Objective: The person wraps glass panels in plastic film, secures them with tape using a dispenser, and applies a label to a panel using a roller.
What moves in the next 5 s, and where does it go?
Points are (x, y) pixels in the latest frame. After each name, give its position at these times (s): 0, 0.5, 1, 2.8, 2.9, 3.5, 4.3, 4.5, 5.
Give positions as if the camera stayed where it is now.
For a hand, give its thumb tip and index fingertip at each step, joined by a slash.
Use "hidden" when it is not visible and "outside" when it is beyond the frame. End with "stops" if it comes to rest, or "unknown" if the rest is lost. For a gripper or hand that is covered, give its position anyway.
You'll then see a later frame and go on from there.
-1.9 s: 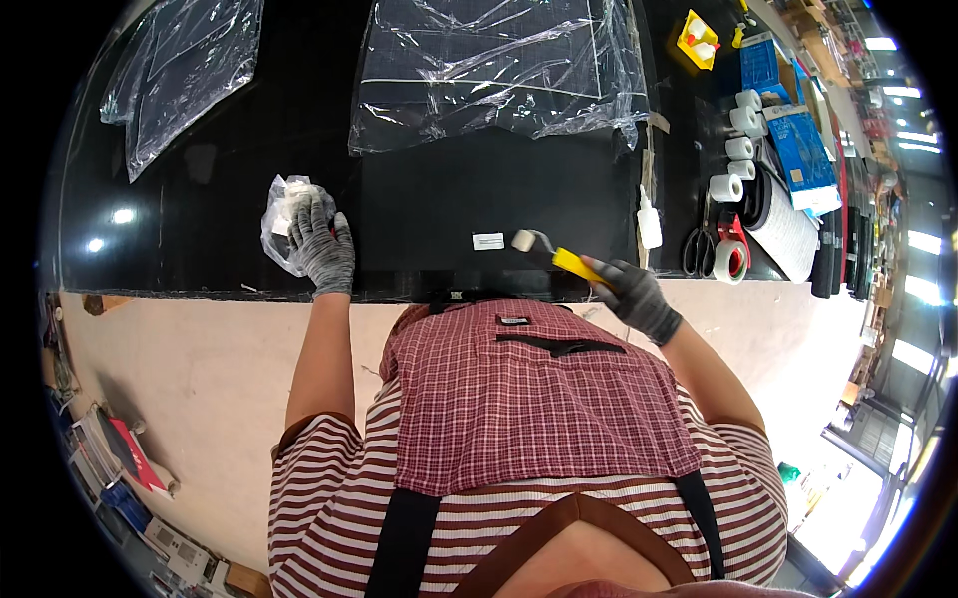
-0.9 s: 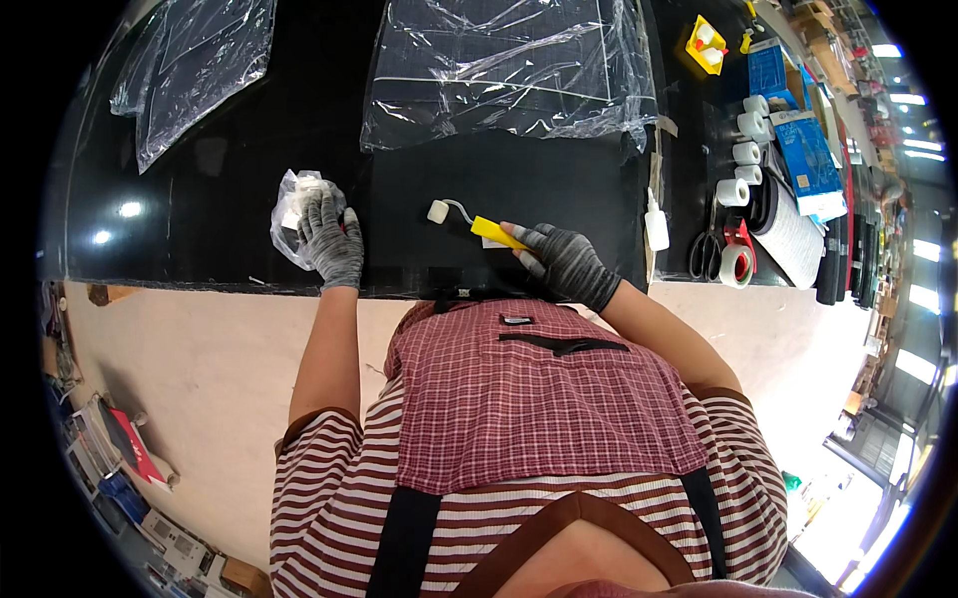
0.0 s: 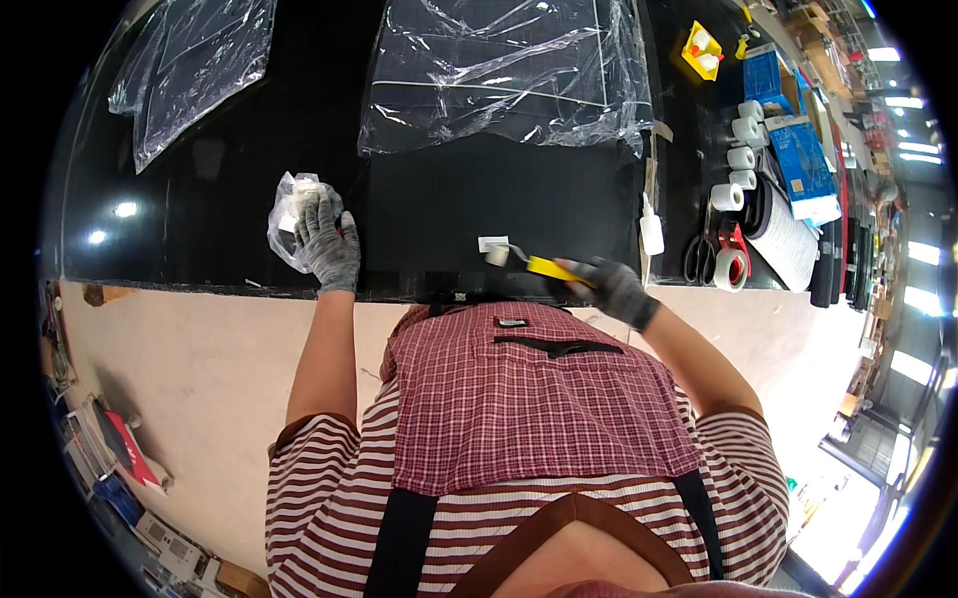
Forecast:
yellow-handled roller: (540, 266) (487, 228) (550, 258) (688, 213) stops
labeled black panel in plastic sleeve: (500, 114) (500, 114) (500, 114) (500, 114) (500, 114) (507, 112) (532, 116) (524, 107) (517, 102)
left hand: (344, 215)/(322, 196) (345, 213)/(322, 196) (343, 216)/(320, 196) (383, 251)/(369, 223) (382, 254)/(367, 227) (365, 240)/(360, 237) (389, 219)/(391, 210) (371, 224)/(373, 215) (361, 224)/(366, 207)
right hand: (573, 286)/(561, 258) (527, 256)/(516, 226) (579, 283)/(572, 257) (623, 200)/(624, 195) (619, 213)/(619, 206) (598, 251)/(595, 253) (598, 252)/(591, 255) stops

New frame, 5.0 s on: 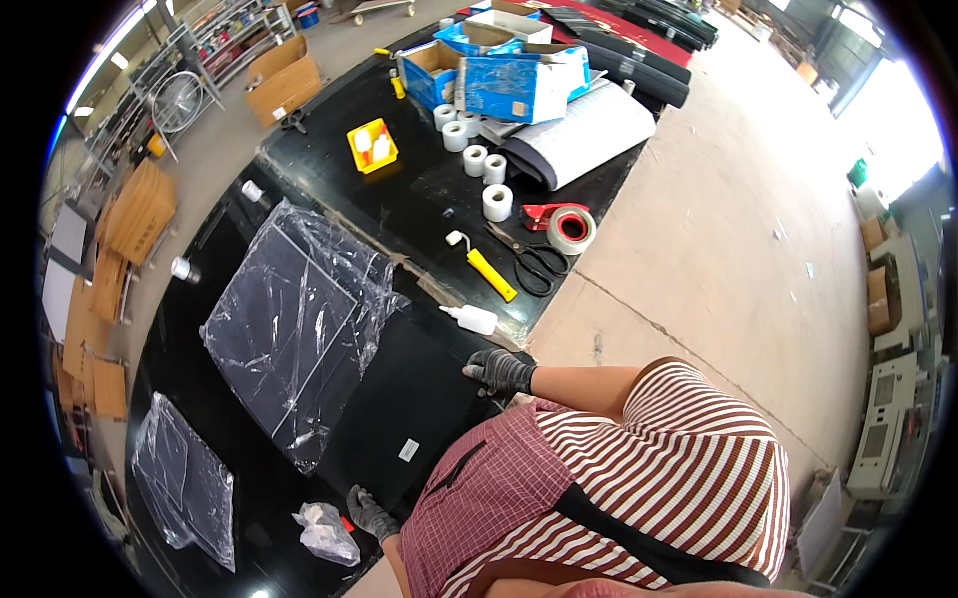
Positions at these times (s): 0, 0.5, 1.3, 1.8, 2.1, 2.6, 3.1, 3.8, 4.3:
small plastic bag of labels: (326, 534) (326, 534) (326, 534) (324, 525) (325, 517) (327, 512) (303, 491) (437, 233) (435, 242)
small red cap: (347, 525) (347, 525) (347, 525) (347, 525) (347, 525) (338, 518) (329, 498) (479, 244) (479, 244)
left hand: (363, 496)/(354, 485) (360, 487)/(356, 481) outside (353, 534)/(299, 518) (365, 518)/(315, 506) (348, 515)/(321, 503) (308, 501)/(297, 488) (453, 247)/(429, 213) (274, 425)/(276, 428)
right hand: (464, 369)/(471, 376) (469, 364)/(470, 367) (472, 349)/(477, 353) (475, 347)/(480, 354) (478, 342)/(484, 345) (358, 498)/(346, 497) (343, 491)/(339, 482) (494, 233)/(500, 223) (383, 273)/(393, 266)

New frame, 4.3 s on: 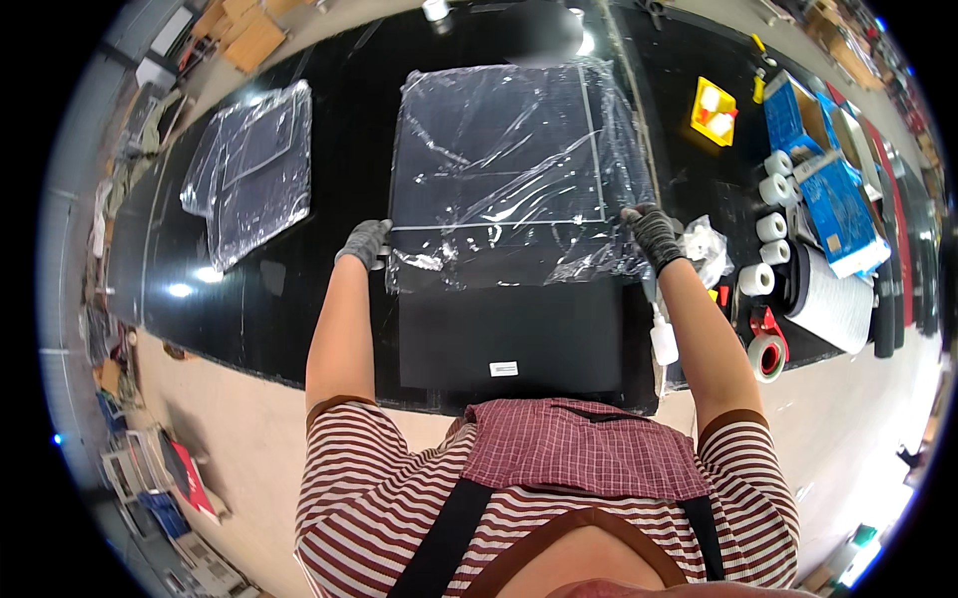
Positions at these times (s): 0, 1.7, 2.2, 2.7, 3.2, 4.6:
labeled black panel in plastic sleeve: (504, 227) (299, 266) stops
plastic-wrapped dark panel with lettering: hidden (532, 158) (520, 159) (512, 194) (508, 193) (516, 227)
left hand: (387, 219)/(385, 221) (325, 260)/(327, 245) (424, 212)/(428, 212) (407, 250)/(397, 225) (411, 290)/(408, 299) (395, 315)/(406, 312)
right hand: (621, 211)/(631, 213) (541, 170)/(553, 159) (626, 179)/(643, 184) (633, 284)/(647, 271) (627, 260)/(643, 253) (598, 312)/(594, 319)

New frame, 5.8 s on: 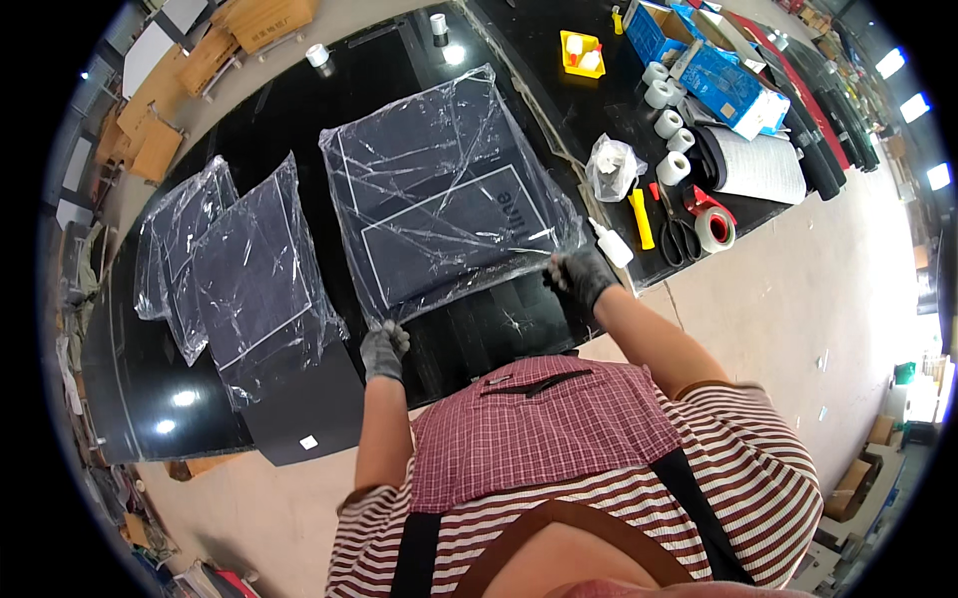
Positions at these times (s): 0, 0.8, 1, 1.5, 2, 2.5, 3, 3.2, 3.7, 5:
plastic-wrapped dark panel with lettering: (442, 194) (444, 215) (446, 216) (443, 212) (443, 212) (443, 212) (446, 215) stops
white glue bottle: (612, 245) (612, 245) (612, 244) (616, 201) stops
black scissors: (675, 229) (675, 229) (675, 229) (675, 229) (668, 229) (698, 248) (646, 233) (642, 238) (639, 249) (632, 259)
left hand: (382, 316)/(386, 321) (377, 343)/(379, 344) (380, 348)/(380, 348) (419, 358)/(414, 356) (503, 315)/(517, 305) (541, 290)/(543, 294) (567, 289)/(565, 285) (565, 294)/(561, 287) (579, 276)/(577, 274) (595, 278)/(598, 280)
right hand: (550, 248)/(553, 255) (592, 261)/(591, 270) (614, 254)/(629, 240) (609, 213)/(623, 208) (661, 251)/(675, 241) (687, 253)/(690, 242) (647, 251)/(648, 242) (653, 261)/(651, 251) (655, 263)/(655, 248) (644, 262)/(639, 263)

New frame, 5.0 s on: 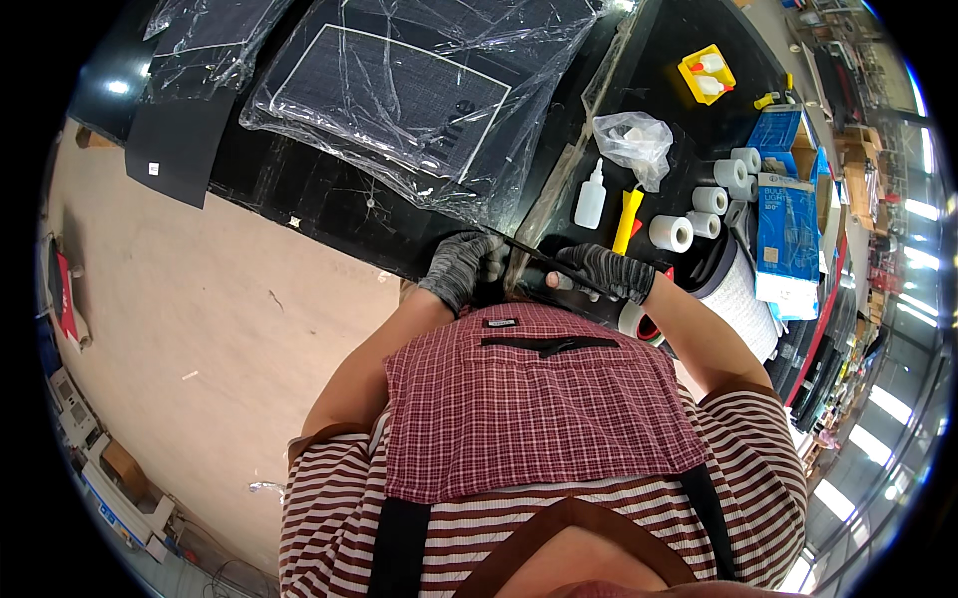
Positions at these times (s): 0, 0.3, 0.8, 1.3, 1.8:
right hand: (554, 275)/(551, 271) (555, 280)/(547, 274) (546, 262)/(548, 274) (539, 273)/(550, 271) (543, 272)/(530, 264)

